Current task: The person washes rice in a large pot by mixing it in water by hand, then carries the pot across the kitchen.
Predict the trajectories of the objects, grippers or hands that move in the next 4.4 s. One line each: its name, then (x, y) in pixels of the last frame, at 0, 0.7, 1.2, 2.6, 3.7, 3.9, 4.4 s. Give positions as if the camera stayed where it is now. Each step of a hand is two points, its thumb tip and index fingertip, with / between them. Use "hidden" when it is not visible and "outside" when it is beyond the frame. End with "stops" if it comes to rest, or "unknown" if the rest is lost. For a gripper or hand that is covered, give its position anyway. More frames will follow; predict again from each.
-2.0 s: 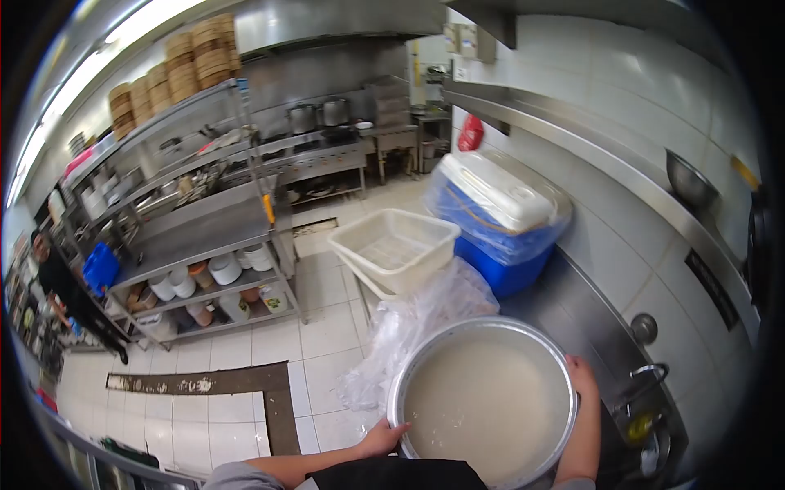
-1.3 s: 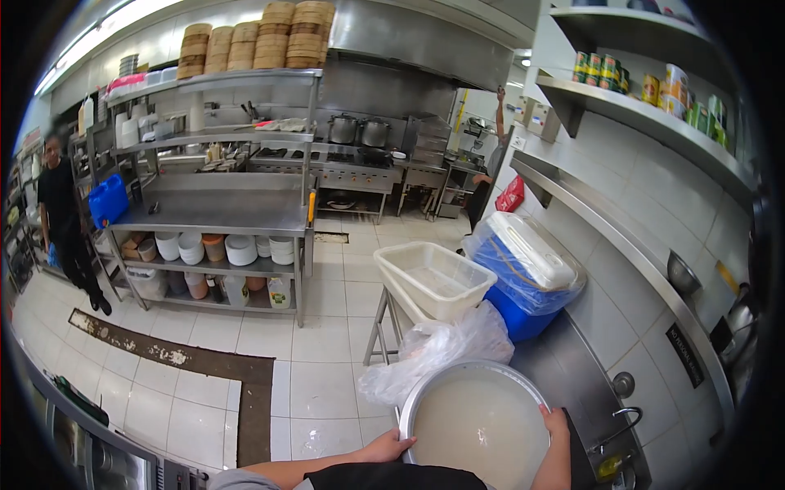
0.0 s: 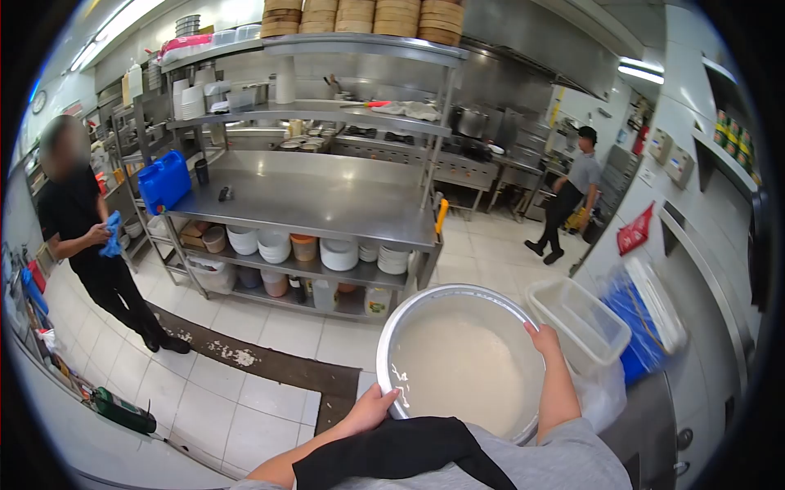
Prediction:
large metal pot of rice and water: (464, 365) (385, 239) (360, 209) (350, 202) (359, 188) stops
gray cloth towel: (410, 110) (410, 110) (410, 110) (420, 210) (415, 217) (422, 224) (408, 237)
left hand: (396, 389)/(397, 391) (333, 252)/(335, 255) (321, 229)/(322, 232) (304, 185)/(302, 188) (317, 194)/(314, 198) (334, 198)/(328, 205) (312, 186)/(309, 188)
right hand: (526, 325)/(537, 333) (433, 206)/(447, 218) (388, 180)/(399, 186) (443, 197)/(432, 197) (412, 203)/(404, 204) (408, 212)/(412, 212) (398, 220)/(407, 213)

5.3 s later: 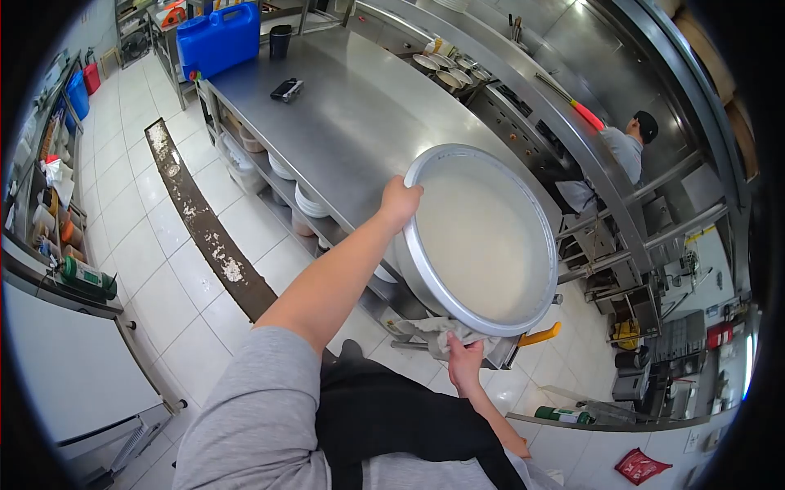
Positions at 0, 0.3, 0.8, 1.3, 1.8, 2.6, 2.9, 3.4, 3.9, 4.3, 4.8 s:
large metal pot of rice and water: (478, 240) (482, 242) (491, 247) (498, 249) (498, 251) (495, 260) (479, 257) (456, 251) (398, 225) (346, 188) (312, 135)
gray cloth towel: (444, 336) (441, 333) (420, 346) (657, 318) (633, 184) stops
left hand: (419, 189)/(411, 189) (425, 244)/(414, 245) (420, 242)/(397, 239) (424, 272)/(425, 275) (433, 295)/(434, 289) (442, 313)/(441, 337) (427, 323)/(423, 332) (386, 304)/(386, 303) (301, 264)/(309, 260) (249, 231)/(259, 221) (226, 164)/(228, 164)
right hand: (450, 334)/(463, 322) (419, 330)/(423, 323) (430, 380)/(425, 362) (683, 361)/(693, 341) (636, 179)/(641, 166) (530, 189)/(532, 198) (518, 196)/(521, 212) (509, 198)/(516, 215) (476, 185)/(488, 203) (424, 139)/(435, 141) (381, 97)/(393, 105)

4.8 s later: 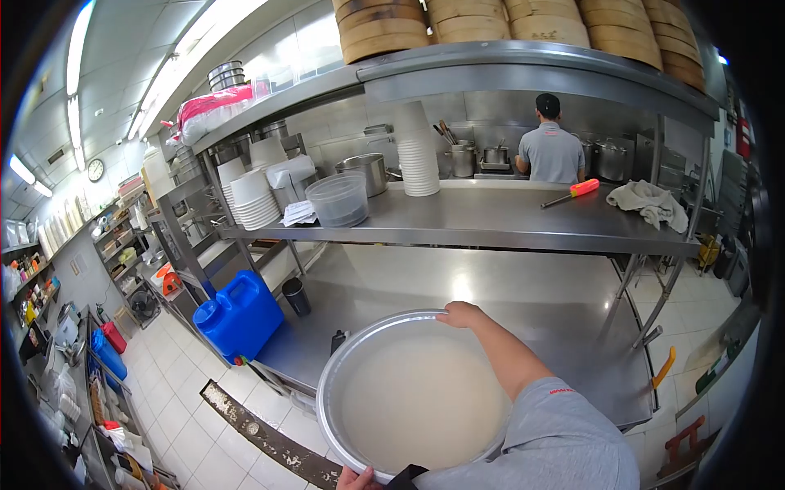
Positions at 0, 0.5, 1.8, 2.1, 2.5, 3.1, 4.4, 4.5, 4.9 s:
large metal pot of rice and water: (415, 396) (385, 375) (333, 436) (308, 449) (268, 454) (196, 436) (127, 354) (124, 349) (113, 339)
left hand: (370, 466)/(370, 463) (329, 425)/(332, 426) (256, 470)/(263, 462) (234, 484)/(238, 475) outside (164, 473)/(169, 473) (100, 369)/(104, 372) (99, 365)/(103, 368) (92, 353)/(95, 357)
right hand: (437, 318)/(447, 315) (392, 294)/(414, 304) (379, 351)/(398, 354) (343, 363)/(363, 365) (279, 370)/(299, 373) (195, 365)/(212, 367) (137, 319)/(147, 322) (133, 316)/(142, 319) (120, 311)/(128, 314)

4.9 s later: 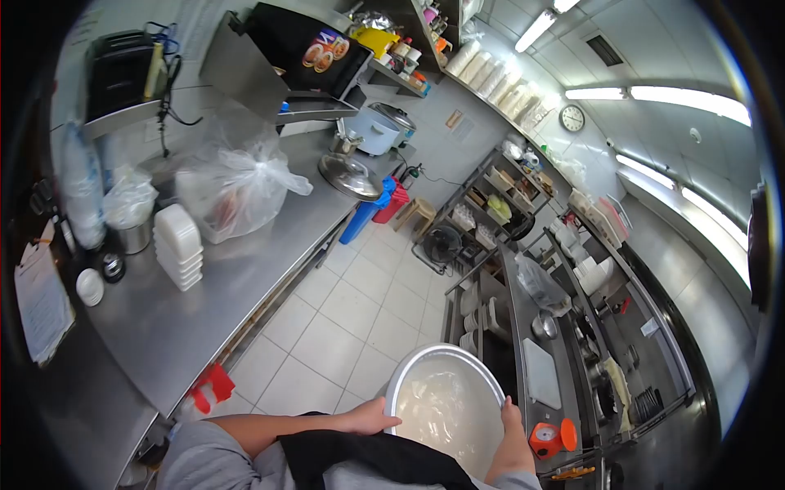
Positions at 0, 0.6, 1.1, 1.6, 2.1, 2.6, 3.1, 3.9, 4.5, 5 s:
large metal pot of rice and water: (446, 410) (426, 297) (393, 233) (357, 201) (338, 186) (332, 180) stops
left hand: (402, 427)/(390, 419) (402, 287)/(390, 288) (371, 234)/(360, 236) (352, 209)/(343, 211) (341, 201)/(334, 202) (328, 188)/(318, 193) (310, 247)/(307, 261) (218, 450)/(229, 445) (113, 479)/(110, 480) unknown
right hand: (510, 400)/(504, 413) (470, 282)/(472, 291) (430, 215)/(431, 227) (381, 171)/(383, 180) (350, 148)/(352, 158) (341, 144)/(345, 151) (341, 186)/(341, 180) (161, 196)/(160, 195) (75, 173)/(93, 146) (78, 196)/(85, 178)

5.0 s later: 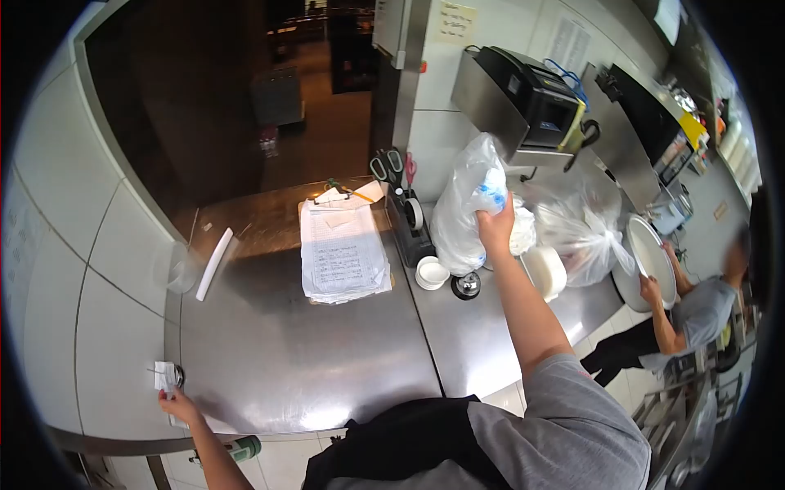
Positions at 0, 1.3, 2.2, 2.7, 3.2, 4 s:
plastic sleeve of lids with blue print: (470, 206) (189, 326) (149, 310) (149, 310) hidden hidden
receipt spike with paper slips: (168, 377) (216, 443) (208, 452) (202, 461) hidden hidden
left hand: (173, 384)/(160, 387) (218, 433)/(222, 425) unknown
right hand: (478, 205)/(490, 192) (175, 340)/(159, 318) unknown

